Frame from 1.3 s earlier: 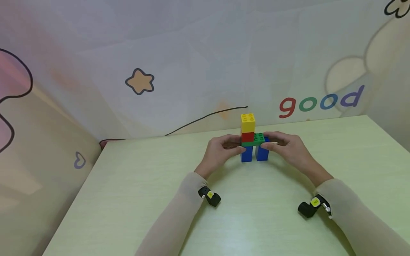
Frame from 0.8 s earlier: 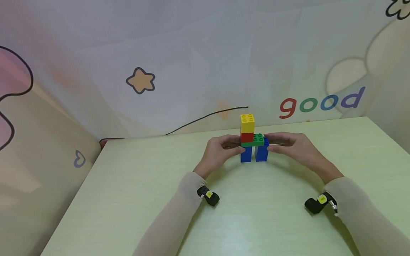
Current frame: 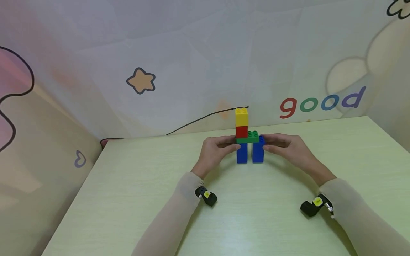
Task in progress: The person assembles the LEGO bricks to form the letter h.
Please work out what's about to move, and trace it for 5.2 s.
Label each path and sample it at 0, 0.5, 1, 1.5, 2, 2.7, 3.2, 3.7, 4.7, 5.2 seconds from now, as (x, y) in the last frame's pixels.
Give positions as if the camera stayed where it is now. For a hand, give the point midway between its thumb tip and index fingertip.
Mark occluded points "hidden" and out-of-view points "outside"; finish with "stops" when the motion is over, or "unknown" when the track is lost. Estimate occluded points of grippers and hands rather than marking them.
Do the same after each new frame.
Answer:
multicolored LEGO letter h assembly: (247, 139) (244, 137) (243, 136) (241, 135) (240, 136) (240, 138) (240, 140) stops
left hand: (238, 140) (236, 140) (234, 140) (233, 140) (233, 142) (234, 146) (234, 147) stops
right hand: (262, 141) (259, 140) (257, 140) (255, 142) (254, 144) (254, 146) stops

